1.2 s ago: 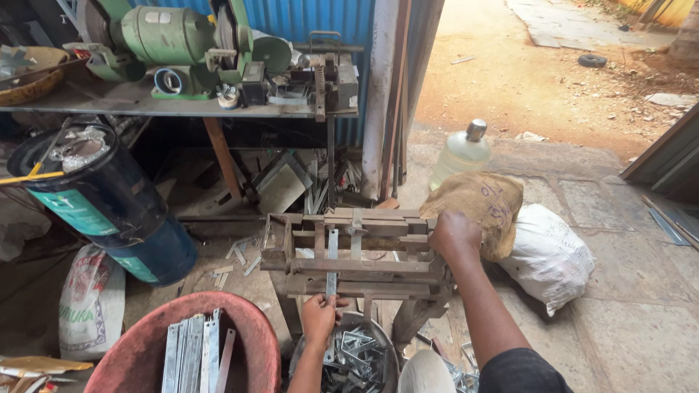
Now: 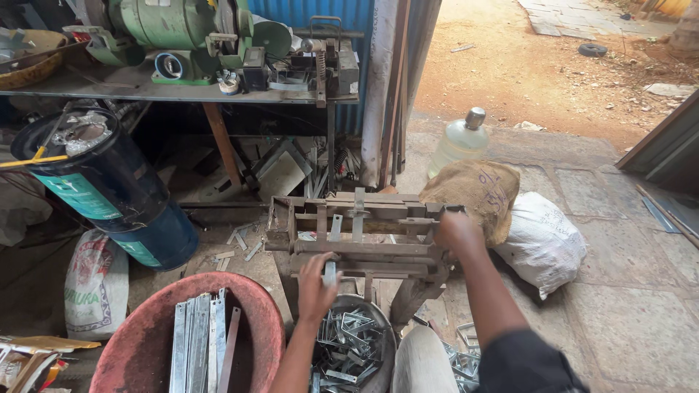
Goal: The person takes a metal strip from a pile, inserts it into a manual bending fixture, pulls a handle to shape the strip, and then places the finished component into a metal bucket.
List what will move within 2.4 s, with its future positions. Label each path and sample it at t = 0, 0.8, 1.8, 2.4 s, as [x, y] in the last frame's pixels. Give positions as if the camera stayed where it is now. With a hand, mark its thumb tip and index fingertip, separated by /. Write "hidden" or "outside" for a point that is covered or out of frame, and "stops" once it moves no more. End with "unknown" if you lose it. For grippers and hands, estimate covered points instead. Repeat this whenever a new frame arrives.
flat galvanized metal strip: hidden [330, 307] [331, 249] [330, 263]
bending fixture handle: [451, 230] [447, 221] [445, 220] [433, 271]
left hand: [337, 277]/[329, 257] [332, 321]/[339, 327] [333, 268]/[338, 275] [310, 264]/[326, 275]
right hand: [443, 238]/[447, 239] [440, 230]/[447, 236] [439, 230]/[444, 232] [429, 286]/[439, 272]

